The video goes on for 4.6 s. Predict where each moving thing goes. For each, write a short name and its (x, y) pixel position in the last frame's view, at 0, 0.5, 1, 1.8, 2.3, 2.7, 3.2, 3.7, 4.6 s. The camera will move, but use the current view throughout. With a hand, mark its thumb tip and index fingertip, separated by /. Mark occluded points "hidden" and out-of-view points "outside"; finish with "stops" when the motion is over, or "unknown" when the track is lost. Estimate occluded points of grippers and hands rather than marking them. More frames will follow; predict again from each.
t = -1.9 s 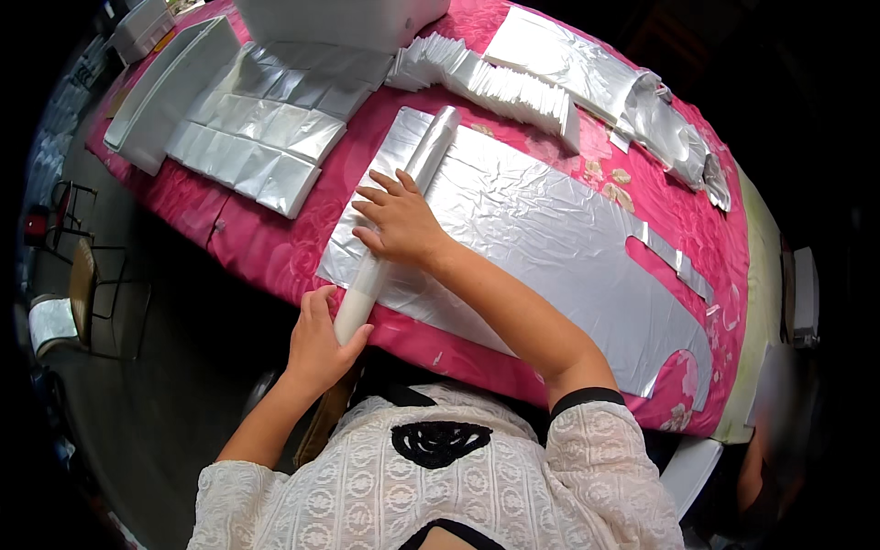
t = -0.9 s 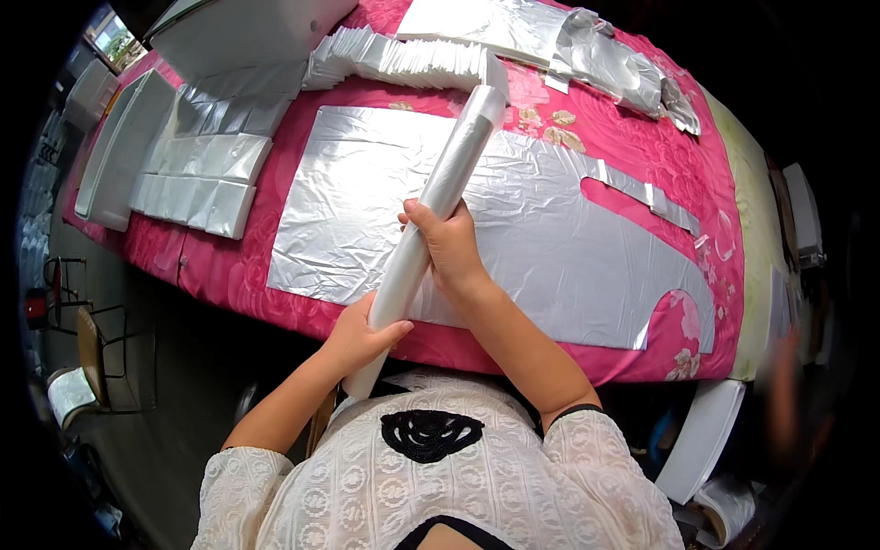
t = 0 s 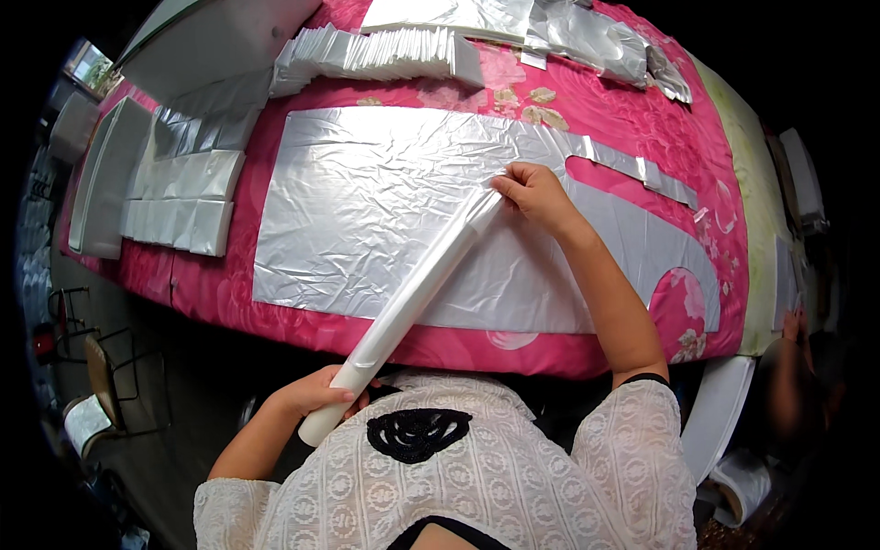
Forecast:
white plastic pipe: (401, 311) (414, 346) (472, 263) (571, 206) (471, 251) (480, 143) stops
thin translucent plastic apron: (429, 272) (507, 227) (485, 217) (468, 247) (468, 222) (465, 249) (465, 263) (467, 263) (473, 250)
left hand: (354, 401)/(376, 390) (331, 392)/(347, 360) (449, 354)/(472, 303) (466, 380)/(481, 311) (455, 363)/(486, 329) (439, 373)/(465, 334) (428, 346)/(451, 324) (437, 287)/(451, 265) (475, 308)/(466, 244)
right hand: (497, 179)/(501, 190) (575, 148)/(573, 154) (512, 148)/(513, 157) (573, 224)/(580, 193) (483, 262)/(469, 232) (486, 182)/(472, 153) (481, 304)/(464, 279) (485, 278)/(477, 269) (488, 262)/(495, 226)

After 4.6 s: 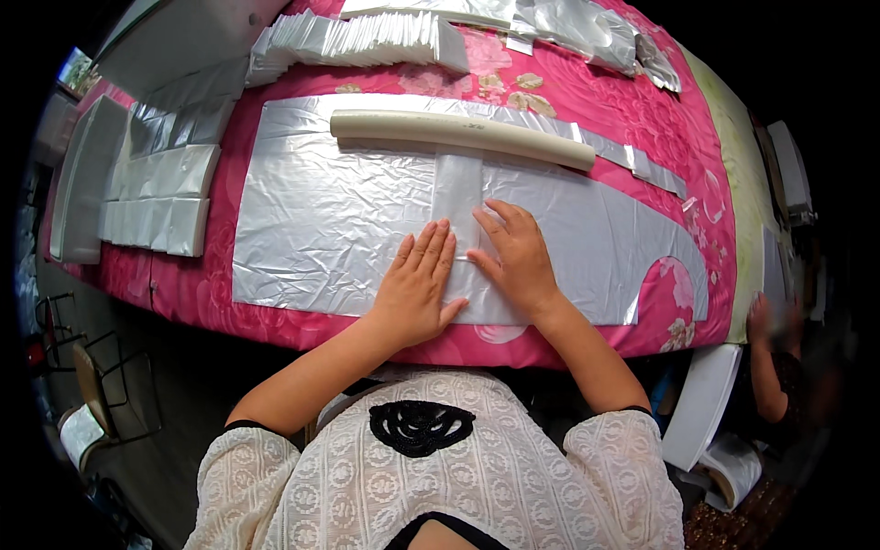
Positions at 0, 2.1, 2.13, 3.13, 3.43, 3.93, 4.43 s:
thin translucent plastic apron: (458, 241) (456, 235) (460, 238) (425, 243) (354, 329) (461, 69) (484, 58)
left hand: (461, 300)/(450, 235) (455, 265)/(451, 214) (461, 270)/(454, 214) (364, 371)/(370, 367) (344, 371)/(354, 374) (353, 327)/(351, 307) (352, 328)/(354, 308)
right hand: (473, 253)/(480, 216) (465, 235)/(476, 253) (464, 235)/(476, 253) (380, 263)/(391, 209) (318, 374)/(305, 333) (473, 83)/(470, 85) (493, 83)/(509, 69)

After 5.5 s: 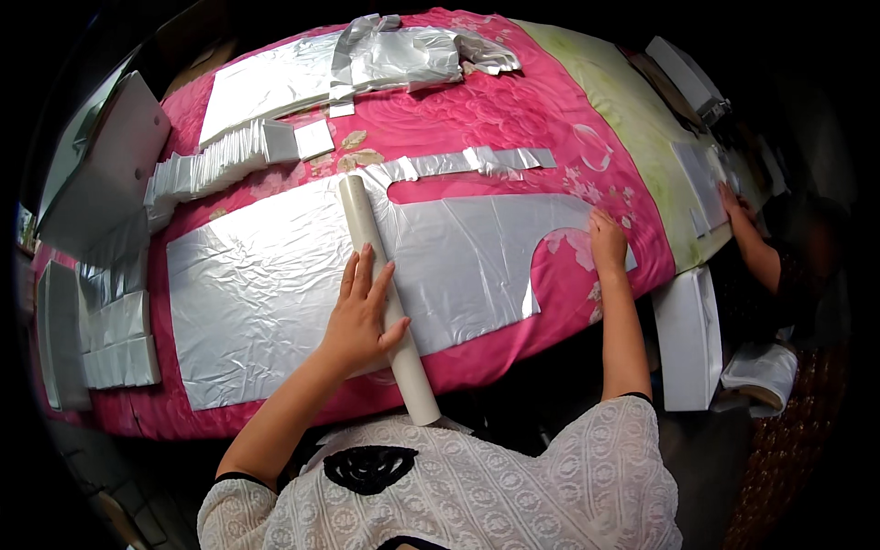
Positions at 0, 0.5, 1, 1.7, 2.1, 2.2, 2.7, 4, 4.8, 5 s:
white plastic pipe: (386, 296) (386, 297) (391, 292) (405, 295) (392, 301) (392, 299) (400, 299) (251, 336) (196, 348) (203, 322)
thin translucent plastic apron: (433, 268) (422, 271) (324, 301) (306, 300) (310, 292) (308, 289) (308, 284) (248, 302) (186, 307) (192, 280)
left hand: (401, 323)/(389, 265) (408, 308)/(393, 269) (243, 327)/(246, 330) (365, 318)/(360, 271) (382, 322)/(369, 274) (382, 321)/(370, 273) (388, 324)/(374, 276) (195, 419)/(193, 389) (226, 456)/(236, 417) (227, 442)/(252, 403)
right hand: (592, 221)/(592, 210) (473, 274)/(480, 268) (409, 408)/(439, 390) (425, 408)/(448, 396) (379, 285)/(402, 291) (366, 224)/(374, 240) (321, 104)/(337, 83) (240, 413)/(222, 395) (163, 344)/(173, 310) (157, 329)/(174, 300)

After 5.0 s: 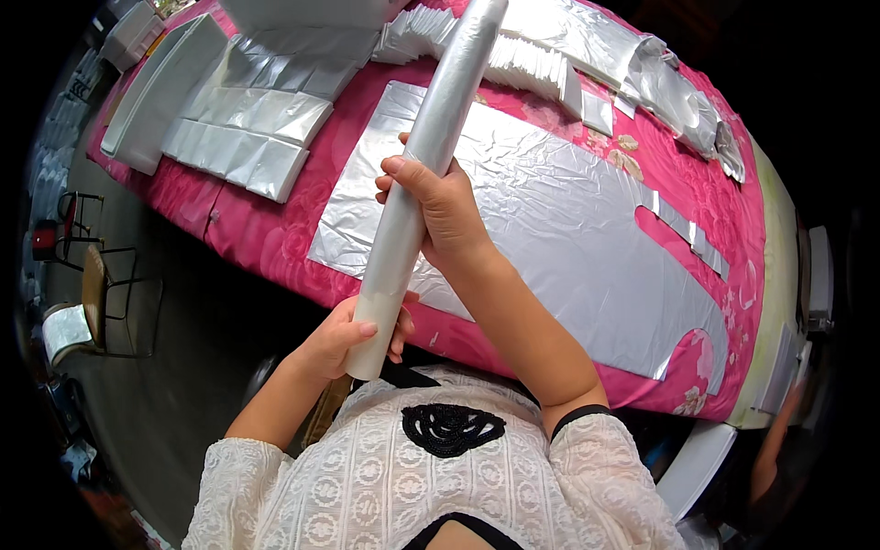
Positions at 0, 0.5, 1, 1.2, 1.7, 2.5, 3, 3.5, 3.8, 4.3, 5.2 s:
white plastic pipe: (417, 186) (471, 195) (469, 216) (449, 201) (451, 207) (451, 303) (450, 298) (429, 354) (513, 305) (538, 284) (562, 287)
thin translucent plastic apron: (432, 137) (489, 167) (493, 187) (466, 171) (469, 177) (477, 284) (478, 275) (588, 250) (543, 256) (559, 242) (547, 239)
left hand: (373, 331)/(411, 299) (441, 293)/(443, 284) (429, 289)/(444, 303) (403, 269)/(436, 289) (424, 279)/(441, 294) (411, 370)/(420, 369) (395, 371)/(413, 373) (347, 397)/(364, 386) (457, 310)/(476, 272) (496, 385)/(529, 323) (503, 372)/(532, 340)
right hand: (394, 160)/(402, 141) (447, 197)/(462, 177) (454, 201)/(463, 190) (445, 225)/(458, 212) (444, 294)/(453, 290) (481, 267)/(494, 249) (546, 204)/(549, 219) (665, 208)/(661, 212) (605, 187)/(605, 197) (601, 175)/(606, 170) (558, 297)/(562, 264)

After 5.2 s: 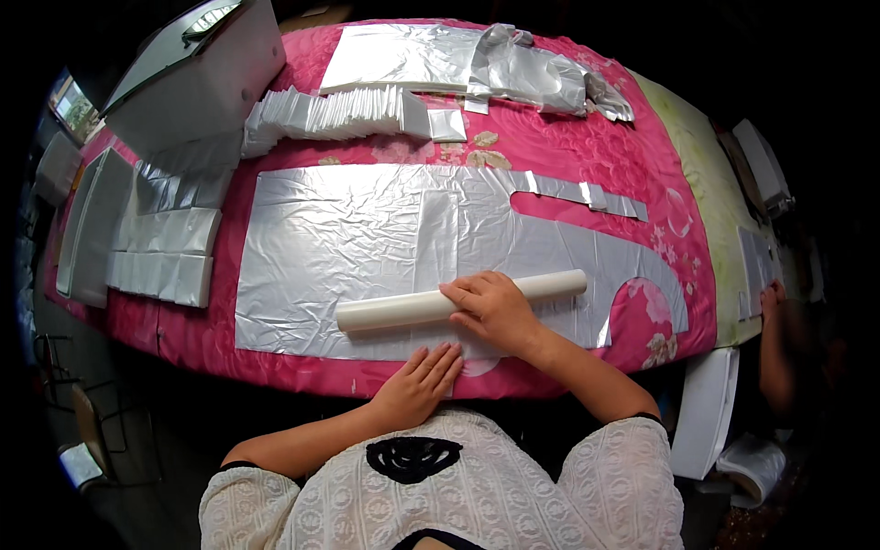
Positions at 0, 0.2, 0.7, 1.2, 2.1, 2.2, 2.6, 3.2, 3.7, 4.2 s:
white plastic pipe: (461, 300) (444, 256) (449, 197) stops
thin translucent plastic apron: (436, 261) (436, 296) (432, 301) (437, 306) (438, 282) (438, 281) (440, 270) (444, 309) (440, 276) (448, 279)
left hand: (442, 395)/(456, 357) (441, 395)/(457, 360) (415, 406)/(426, 390) (412, 373)/(433, 339) (443, 336)/(435, 284) (441, 333)/(436, 285) (424, 310)/(427, 301) (418, 338)/(437, 296) (424, 286)/(397, 247) (462, 306)/(447, 256)
right hand: (459, 310)/(449, 279) (432, 269)/(423, 240) (446, 305)/(426, 271) (453, 328)/(438, 312) (452, 294)/(463, 269) (454, 292)/(460, 257) (467, 285)/(446, 265) (465, 321)/(456, 312) (453, 279)/(467, 299) (453, 275)/(468, 293)

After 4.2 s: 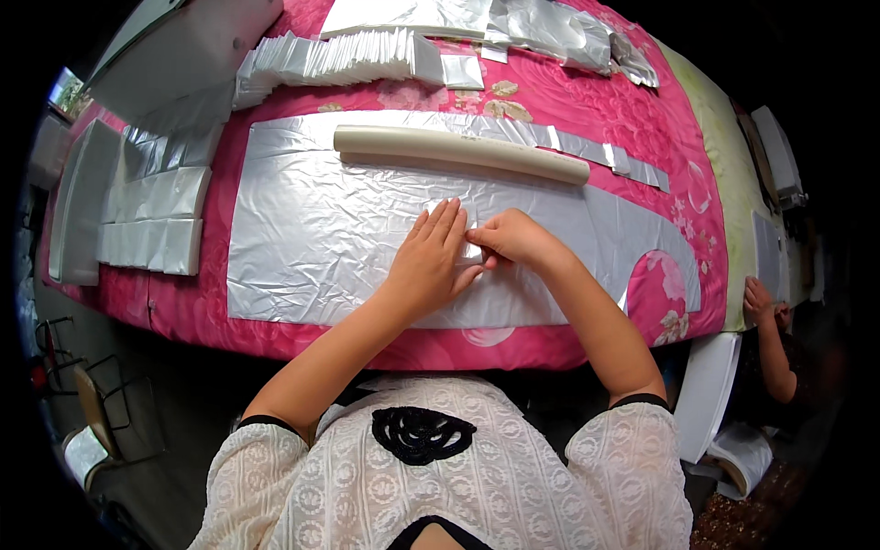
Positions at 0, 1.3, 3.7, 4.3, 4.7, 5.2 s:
white plastic pipe: (463, 148) (463, 148) (508, 250) (511, 252) (517, 246) (503, 248)
thin translucent plastic apron: (463, 241) (328, 338) (475, 71) stops
thin translucent plastic apron: (413, 199) (413, 199) (524, 235) (531, 240) (544, 256) (413, 235)
left hand: (473, 269)/(459, 213) (337, 375)/(345, 375) (506, 288)/(514, 218) (512, 286)/(520, 219) (517, 262)/(518, 268) (280, 234)/(281, 237)
right hand: (464, 234)/(480, 254) (317, 383)/(308, 337) (674, 256)/(677, 249) (671, 255)/(677, 252) (492, 326)/(504, 299) (493, 377)/(515, 366)

